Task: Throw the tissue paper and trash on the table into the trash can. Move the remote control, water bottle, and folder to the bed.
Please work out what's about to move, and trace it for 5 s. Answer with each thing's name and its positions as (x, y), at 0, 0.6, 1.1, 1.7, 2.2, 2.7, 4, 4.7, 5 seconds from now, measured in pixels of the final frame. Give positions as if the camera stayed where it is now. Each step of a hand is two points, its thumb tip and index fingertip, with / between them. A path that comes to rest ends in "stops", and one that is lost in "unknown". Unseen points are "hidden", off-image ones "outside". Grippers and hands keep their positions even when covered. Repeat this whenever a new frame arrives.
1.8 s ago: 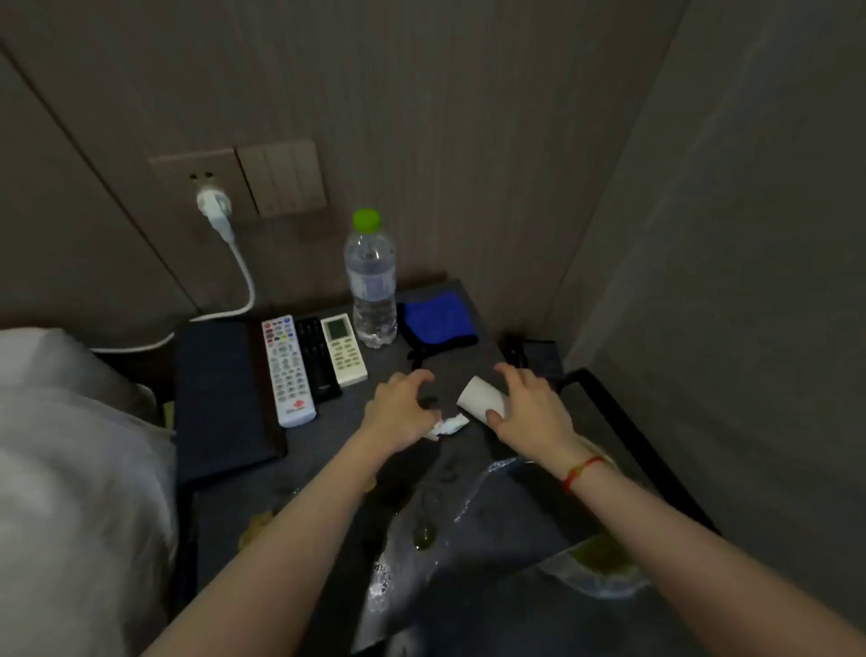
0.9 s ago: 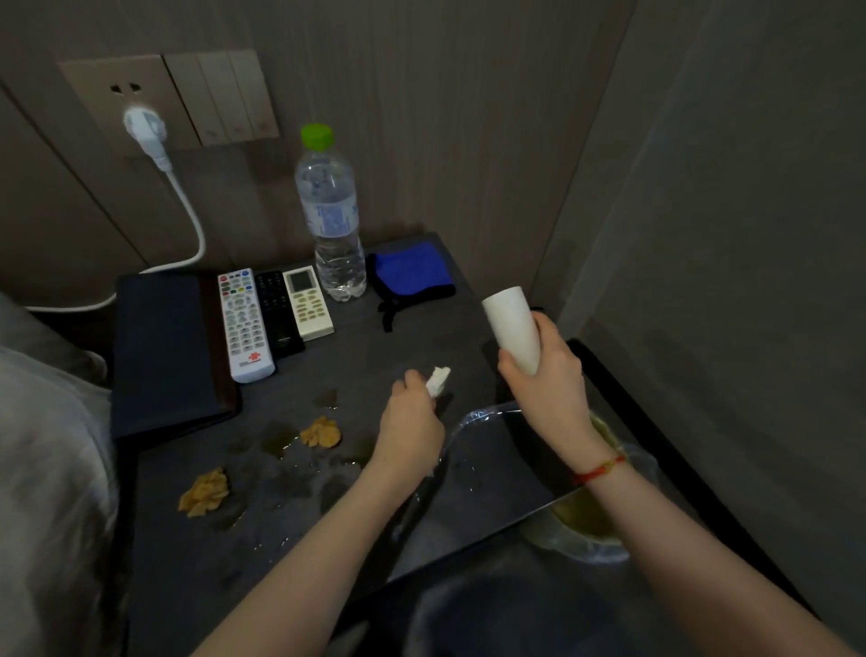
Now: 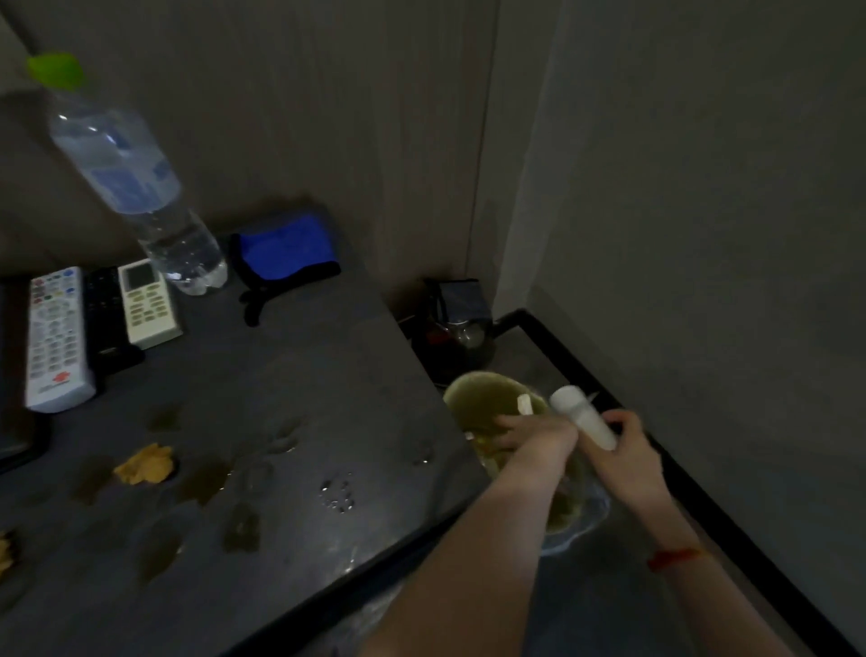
white paper roll: (583, 416) (479, 443) hidden hidden hidden hidden hidden hidden hidden
small orange-brown scrap: (145, 465) (145, 465) (145, 465) (137, 470) (134, 448) (430, 375) hidden hidden hidden
larger orange-brown scrap: (4, 553) (4, 553) (4, 553) (10, 546) (15, 540) (391, 391) hidden hidden hidden
dark blue folder: (16, 373) (16, 373) (16, 373) (16, 373) (16, 373) (16, 373) (16, 373) (16, 373) outside
left hand: (549, 417)/(490, 424) (525, 422)/(492, 419) (406, 333)/(385, 320) outside outside (383, 400)/(385, 379) (504, 387)/(495, 367) outside outside
right hand: (569, 430)/(596, 415) (530, 434)/(524, 433) (415, 353)/(400, 354) (141, 464)/(131, 455) (139, 445)/(122, 441) (422, 382)/(420, 367) (496, 393)/(486, 390) outside outside

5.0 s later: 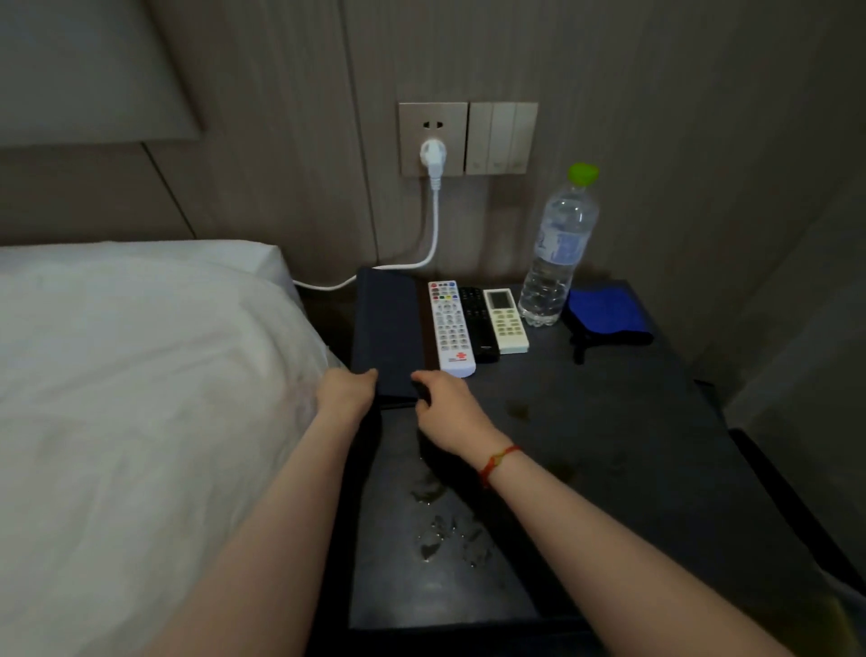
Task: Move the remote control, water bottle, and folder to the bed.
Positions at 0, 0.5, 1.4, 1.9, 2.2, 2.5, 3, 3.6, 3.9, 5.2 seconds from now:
dark blue folder: (394, 335) (392, 340) (387, 342) (248, 305) outside outside outside outside stops
white TV remote with colored buttons: (451, 328) (447, 322) (442, 328) (337, 289) (39, 390) outside outside outside stops
black remote: (479, 324) (479, 324) (479, 324) (479, 324) (479, 324) (479, 324) (479, 324) (479, 324) (479, 324) (398, 311)
cream air-conditioner remote: (506, 320) (506, 320) (506, 320) (506, 320) (506, 320) (506, 320) (506, 320) (506, 320) (499, 313) (443, 310)
left hand: (378, 369)/(358, 385) (376, 377)/(366, 382) (373, 373)/(356, 376) (207, 371)/(209, 394) outside outside outside (226, 342)/(251, 330) (431, 339)/(434, 342) (423, 342)/(414, 330)
right hand: (419, 398)/(411, 369) (444, 348)/(460, 334) (441, 362)/(463, 345) (334, 333)/(375, 323) (42, 452)/(104, 423) outside outside (310, 344)/(319, 345) (492, 337)/(489, 327) (426, 334)/(447, 340)

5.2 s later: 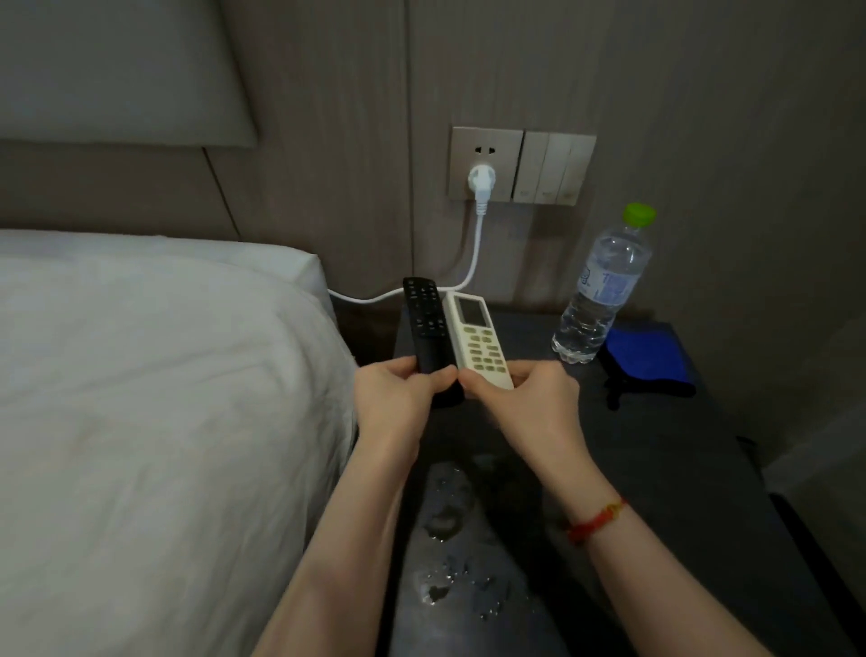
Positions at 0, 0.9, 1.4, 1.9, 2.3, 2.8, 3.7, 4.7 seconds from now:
black remote: (432, 339) outside outside outside stops
cream air-conditioner remote: (478, 343) outside (18, 447) (31, 456) stops
water bottle with green cap: (605, 286) (605, 286) (605, 286) (605, 286) (605, 286) (592, 289) (419, 277) (33, 355)
left hand: (454, 374)/(446, 361) outside outside (258, 296)/(254, 283) (552, 283)/(545, 275) (642, 275)/(581, 233) (394, 220)/(375, 247) outside
right hand: (459, 369)/(479, 376) outside/(60, 473) outside/(83, 466) (357, 352)/(394, 361) (587, 314)/(635, 319) (592, 303)/(609, 278) (472, 338)/(491, 261) (81, 388)/(124, 312)

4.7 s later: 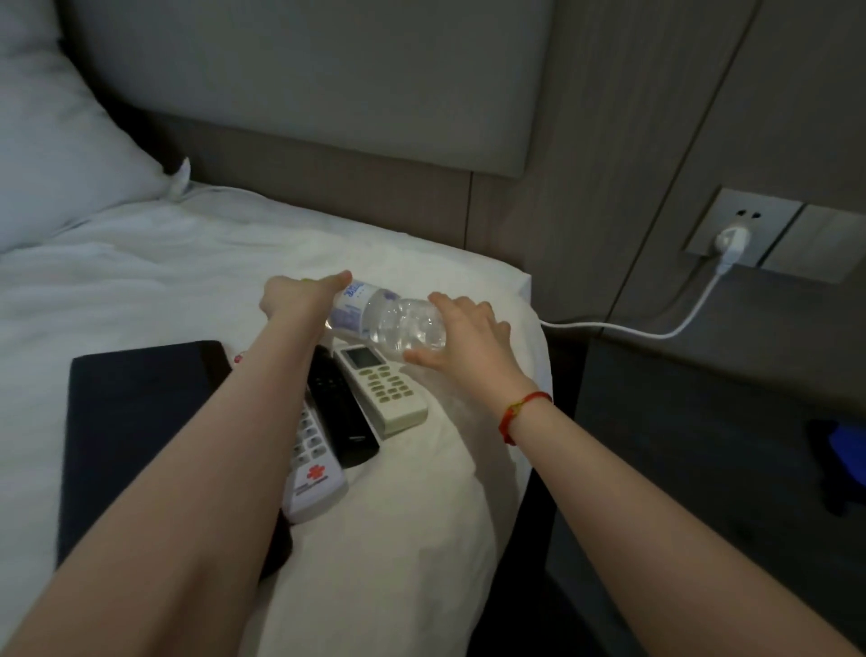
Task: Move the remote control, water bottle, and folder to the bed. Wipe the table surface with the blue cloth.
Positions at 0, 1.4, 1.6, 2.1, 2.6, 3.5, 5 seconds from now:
water bottle with green cap: (363, 313) hidden hidden hidden hidden (450, 340) (450, 340)
blue cloth with black trim: (844, 455) (844, 455) (837, 477) (815, 498) (814, 492) (701, 302) (625, 397)
left hand: (354, 269)/(322, 294) (811, 474)/(835, 447) (813, 484)/(848, 462) (846, 519)/(827, 499) (840, 512)/(819, 496) (695, 248)/(708, 238) (626, 364)/(611, 338)
right hand: (402, 347)/(431, 297) (859, 517)/(853, 483) outside/(844, 483) (862, 526)/(847, 532) outside outside (638, 371)/(646, 351)

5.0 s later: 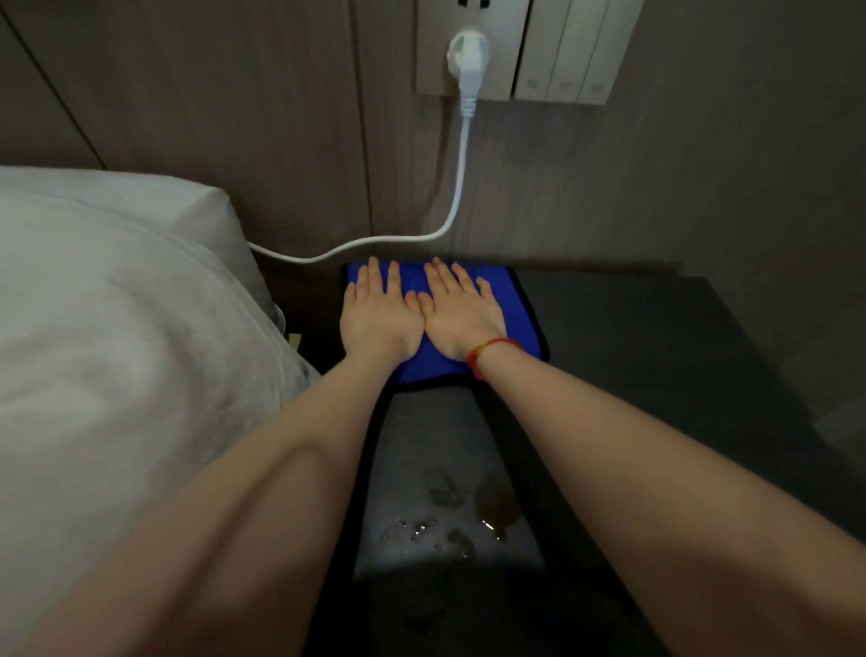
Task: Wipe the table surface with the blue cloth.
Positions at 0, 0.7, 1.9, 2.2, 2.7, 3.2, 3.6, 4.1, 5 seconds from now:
blue cloth with black trim: (441, 322) (445, 384) (455, 448) (449, 338) (456, 339) (496, 513) (523, 630) (505, 469) (508, 353)
left hand: (407, 287)/(386, 257) (407, 362)/(381, 319) (411, 421)/(381, 368) (417, 316)/(394, 282) (425, 318)/(402, 284) (453, 485)/(418, 422) (471, 595)/(429, 510) (468, 439)/(435, 384) (479, 332)/(455, 294)
right hand: (423, 290)/(431, 260) (422, 366)/(433, 325) (431, 424)/(441, 373) (436, 320)/(444, 286) (445, 323)/(452, 289) (478, 490)/(486, 428) (501, 605)/(511, 516) (490, 446)/(498, 392) (498, 336)/(504, 300)

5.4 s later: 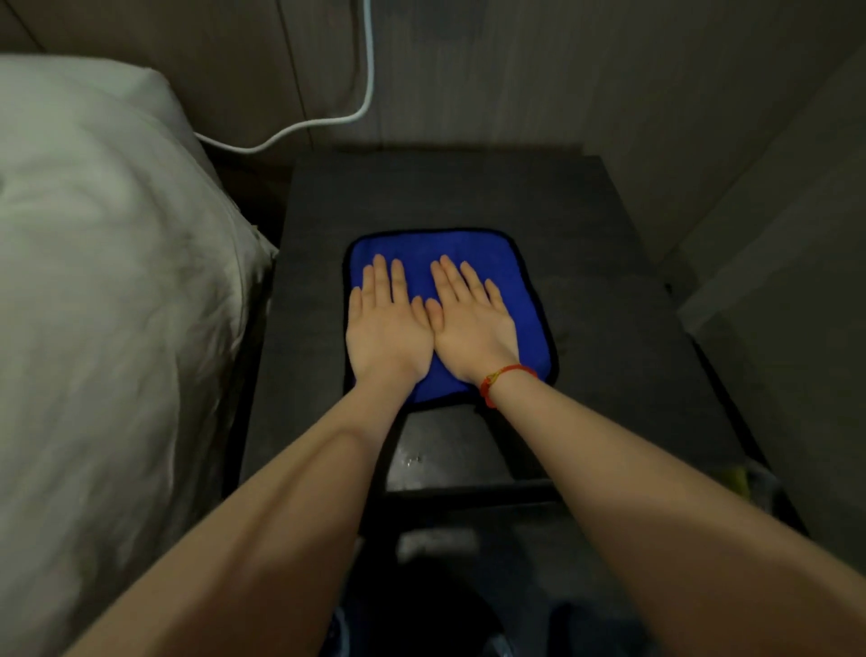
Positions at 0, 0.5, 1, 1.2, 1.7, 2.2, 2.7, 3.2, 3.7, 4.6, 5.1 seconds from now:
blue cloth with black trim: (445, 316) (459, 382) (457, 254) (458, 217) (462, 220) (488, 332) (498, 375) (490, 248) (490, 209) (536, 373) (532, 312)
left hand: (414, 293)/(388, 253) (423, 355)/(393, 309) (428, 229)/(406, 197) (430, 194)/(410, 166) (435, 199)/(416, 170) (458, 307)/(432, 266) (465, 346)/(437, 300) (465, 223)/(444, 192) (466, 187)/(447, 159) (507, 343)/(481, 298) (506, 284)/(483, 245)
right hand: (431, 297)/(438, 259) (439, 360)/(448, 313) (444, 233)/(451, 204) (446, 199)/(451, 172) (450, 201)/(457, 175) (473, 312)/(481, 273) (478, 351)/(486, 306) (479, 227)/(484, 198) (479, 190)/(487, 164) (523, 350)/(531, 305) (518, 288)/(526, 254)

